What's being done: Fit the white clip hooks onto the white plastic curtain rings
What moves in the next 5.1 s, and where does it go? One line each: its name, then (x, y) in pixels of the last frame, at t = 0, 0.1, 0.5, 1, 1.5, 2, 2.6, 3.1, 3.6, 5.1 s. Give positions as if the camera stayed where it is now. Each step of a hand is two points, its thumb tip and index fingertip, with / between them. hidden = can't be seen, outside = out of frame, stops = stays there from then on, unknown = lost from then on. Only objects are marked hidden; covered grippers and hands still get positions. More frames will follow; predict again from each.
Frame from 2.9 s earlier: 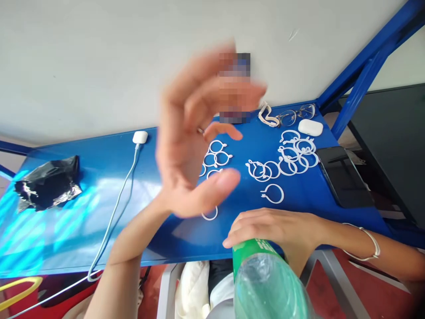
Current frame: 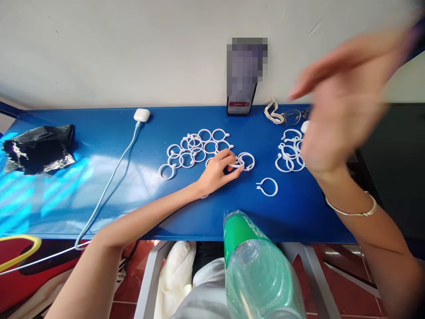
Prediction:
left hand: (243, 168)/(230, 173) (244, 168)/(230, 173) (239, 162)/(230, 170) (238, 163)/(234, 172) (239, 162)/(238, 169) (240, 164)/(238, 169) (240, 163)/(239, 168) (238, 159)/(238, 166) (239, 159)/(241, 164) (242, 166)/(241, 148)

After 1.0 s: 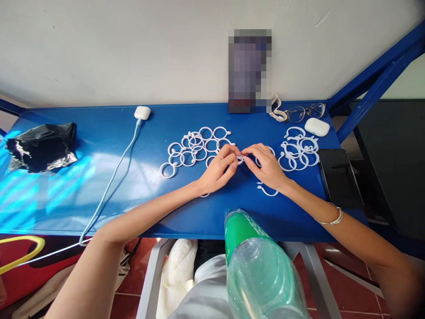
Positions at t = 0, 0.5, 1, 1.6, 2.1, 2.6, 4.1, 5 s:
left hand: (239, 162)/(235, 170) (240, 161)/(239, 168) (241, 163)/(239, 168) (241, 162)/(240, 167) (240, 158)/(239, 164) (240, 158)/(242, 163) (244, 165)/(242, 147) (243, 165)/(243, 149)

